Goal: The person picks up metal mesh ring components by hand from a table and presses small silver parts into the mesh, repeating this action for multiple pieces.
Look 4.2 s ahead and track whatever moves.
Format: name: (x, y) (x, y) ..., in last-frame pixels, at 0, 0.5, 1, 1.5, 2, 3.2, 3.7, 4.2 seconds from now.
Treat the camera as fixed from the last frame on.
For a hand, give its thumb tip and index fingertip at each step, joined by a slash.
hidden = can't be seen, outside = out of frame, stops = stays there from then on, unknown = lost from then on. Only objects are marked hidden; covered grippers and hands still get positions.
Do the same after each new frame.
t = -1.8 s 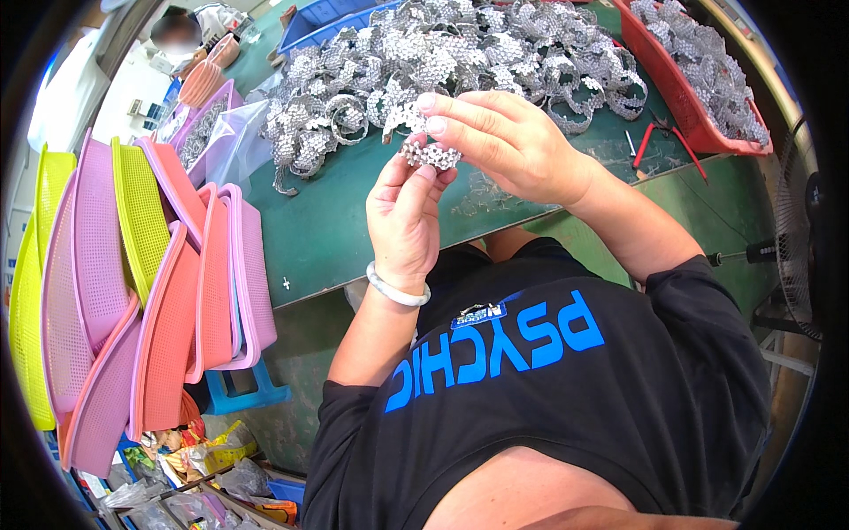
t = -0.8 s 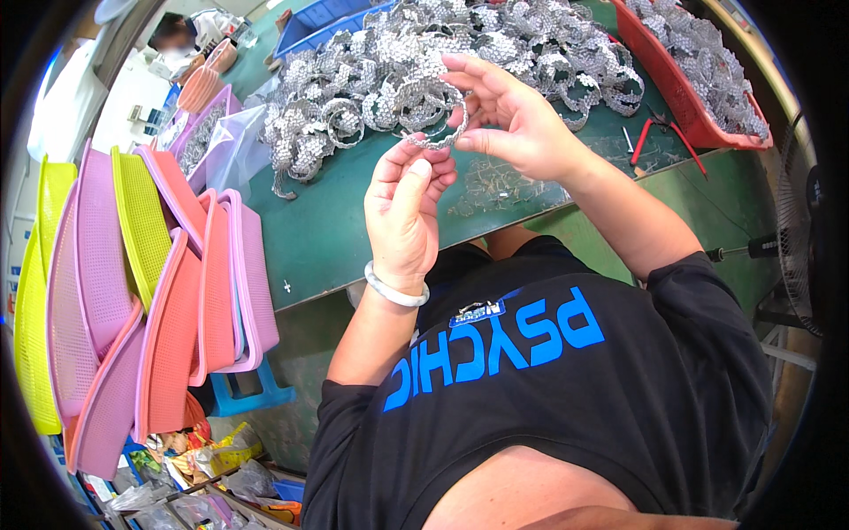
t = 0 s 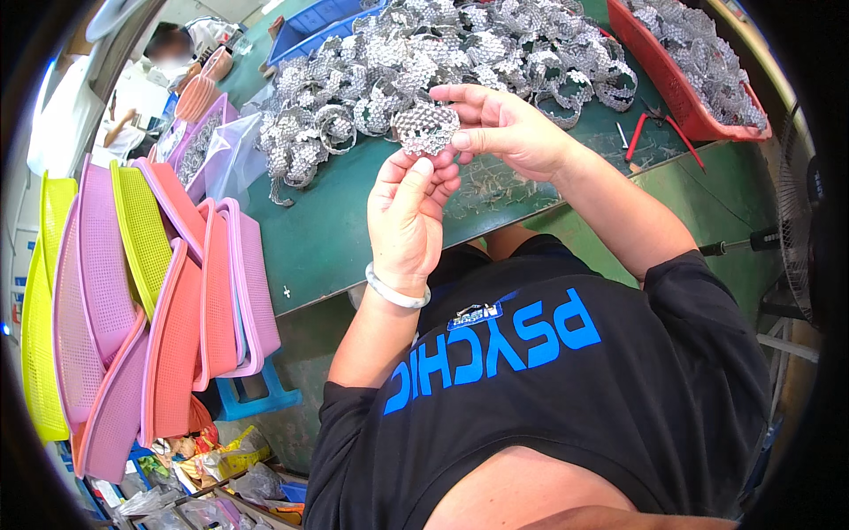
silver mesh cuff bracelet: (426, 129) (429, 129) (427, 132) (465, 90) (675, 16) hidden hidden hidden
silver mesh cuff bracelet: hidden hidden hidden hidden hidden (512, 4) outside (418, 119)
left hand: (417, 161)/(421, 152) (422, 162)/(428, 154) (421, 164)/(428, 155) (413, 172)/(424, 160) (418, 180)/(428, 170) (414, 197)/(423, 187) (419, 187)/(429, 176) (420, 144)/(428, 137)

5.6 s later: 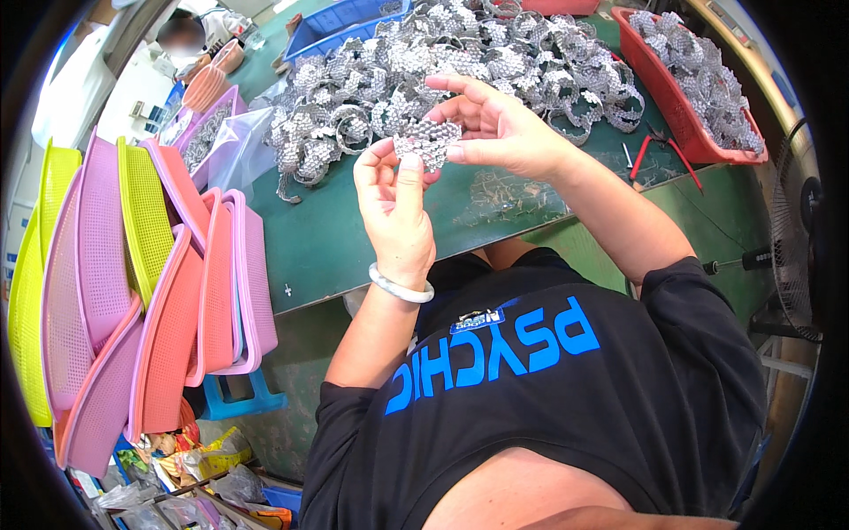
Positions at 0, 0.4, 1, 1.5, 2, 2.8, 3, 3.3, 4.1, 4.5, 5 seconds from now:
silver mesh cuff bracelet: (427, 142) (426, 137) (427, 131) (430, 132) (430, 133) (403, 155) (403, 157) (402, 159) (436, 152) (443, 151) (459, 122)
left hand: (411, 158)/(393, 140) (417, 158)/(395, 139) (402, 157)/(405, 141) (397, 154)/(420, 139) (396, 155)/(424, 142) (384, 162)/(411, 150) (385, 160)/(420, 142) (384, 160)/(420, 142) (412, 128)/(437, 155) (413, 124)/(439, 162) (423, 148)/(446, 153)
right hand: (455, 158)/(428, 85) (446, 156)/(433, 91) (453, 150)/(443, 93) (451, 152)/(446, 93) (449, 152)/(448, 92) (447, 193)/(434, 168) (442, 204)/(432, 180) (442, 207)/(428, 187) (461, 160)/(454, 126) (456, 167)/(457, 96) (466, 154)/(490, 71)

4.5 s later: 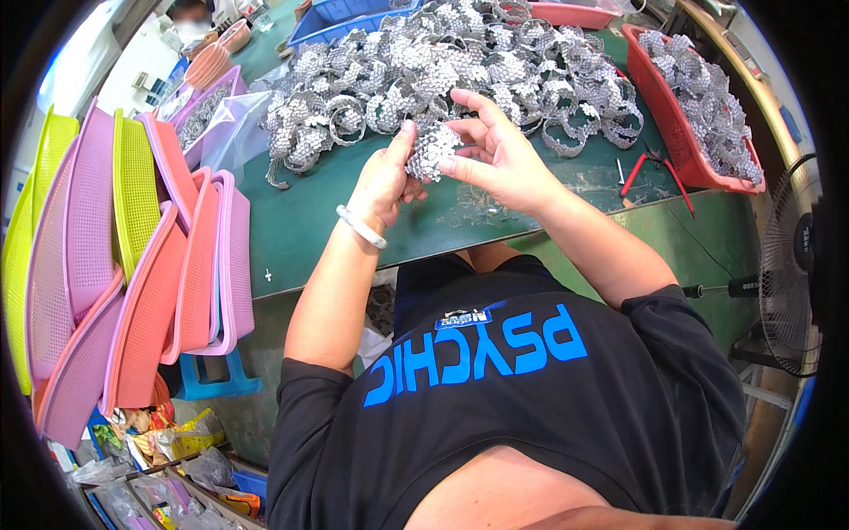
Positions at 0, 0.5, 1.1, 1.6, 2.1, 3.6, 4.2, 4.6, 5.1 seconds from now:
silver mesh cuff bracelet: (432, 150) (450, 123) (440, 124) (438, 126) (435, 136) (424, 132) stops
left hand: (405, 120)/(428, 160) (412, 145)/(436, 152) (449, 146)/(440, 141) (433, 147)/(438, 127) (411, 162)/(448, 130) (391, 154)/(434, 133) (396, 148)/(440, 129) (397, 144)/(439, 131) (403, 142)/(440, 133)
right hand: (443, 167)/(453, 96) (455, 155)/(487, 74) (462, 166)/(471, 107) (458, 192)/(455, 150) (450, 217)/(431, 191) (476, 161)/(470, 130) unknown

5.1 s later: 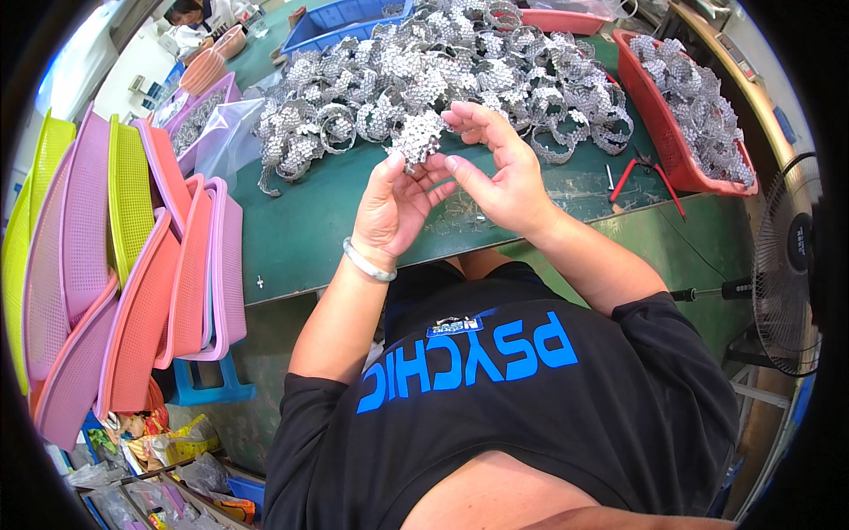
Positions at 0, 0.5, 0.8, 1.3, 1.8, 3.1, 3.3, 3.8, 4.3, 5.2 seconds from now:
silver mesh cuff bracelet: (417, 138) (417, 139) (419, 143) (418, 148) (416, 150) (729, 143) (731, 139) hidden hidden hidden
silver mesh cuff bracelet: (553, 142) (553, 142) (553, 142) (553, 142) (553, 142) (553, 142) (553, 142) (553, 142) (551, 140) (545, 106)
left hand: (391, 151)/(427, 141) (383, 146)/(432, 144) (381, 142)/(438, 149) (376, 145)/(449, 164) (370, 148)/(442, 168) (421, 187)/(468, 210) (425, 188)/(470, 211) (415, 205)/(449, 215) (422, 216)/(451, 221) (434, 201)/(457, 206)
right hand: (450, 162)/(457, 108) (452, 163)/(458, 106) (455, 164)/(458, 107) (455, 170)/(459, 112) (445, 185)/(446, 122) (731, 137)/(749, 139) (737, 128)/(754, 124) (533, 87)/(529, 63) (565, 155)/(556, 133) (566, 111)/(560, 95)

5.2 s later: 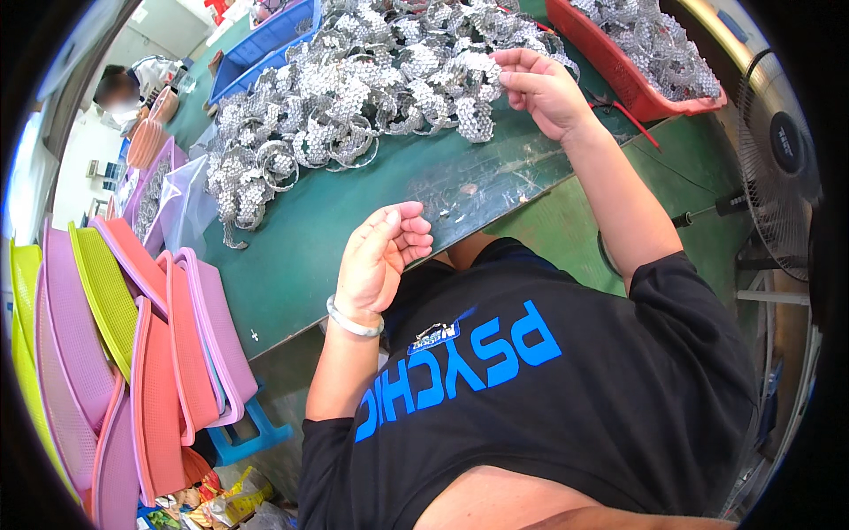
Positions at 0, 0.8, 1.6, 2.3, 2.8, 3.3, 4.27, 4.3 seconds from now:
silver mesh cuff bracelet: (478, 77) (398, 178) (381, 187) (372, 191) (371, 188) (380, 173) stops
left hand: (389, 212)/(416, 208) (390, 198)/(401, 183) (370, 205)/(382, 187) (359, 211)/(368, 192) (360, 213)/(367, 196) (367, 205)/(372, 187) (353, 200)/(357, 178) (353, 200)/(358, 179)
right hand: (501, 75)/(490, 60) (441, 184)/(403, 136) (413, 203)/(379, 132) (404, 206)/(371, 134) (400, 202)/(374, 131) (408, 199)/(387, 118) (416, 191)/(394, 130) (416, 191)/(393, 133)

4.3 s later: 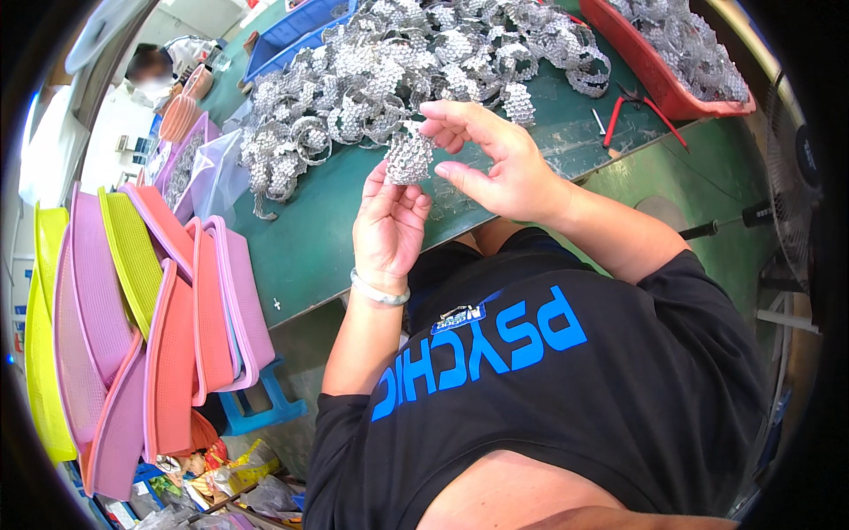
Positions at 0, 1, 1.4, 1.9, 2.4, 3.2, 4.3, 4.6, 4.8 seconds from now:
silver mesh cuff bracelet: (409, 154) (402, 163) (398, 162) (393, 170) (385, 180) (385, 193) (395, 167) stops
left hand: (384, 176)/(391, 156) (365, 168)/(402, 151) (360, 168)/(408, 151) (365, 175)/(413, 152) (374, 176)/(407, 164) (377, 177)/(415, 169) (370, 168)/(419, 156) (363, 171)/(421, 154) (358, 173)/(415, 154)
right hand: (447, 169)/(426, 111) (452, 174)/(430, 124) (446, 172)/(431, 114) (447, 180)/(427, 120) (450, 195)/(432, 177) (451, 226)/(429, 218) (453, 191)/(429, 162) (453, 186)/(430, 158) (450, 183)/(430, 156)

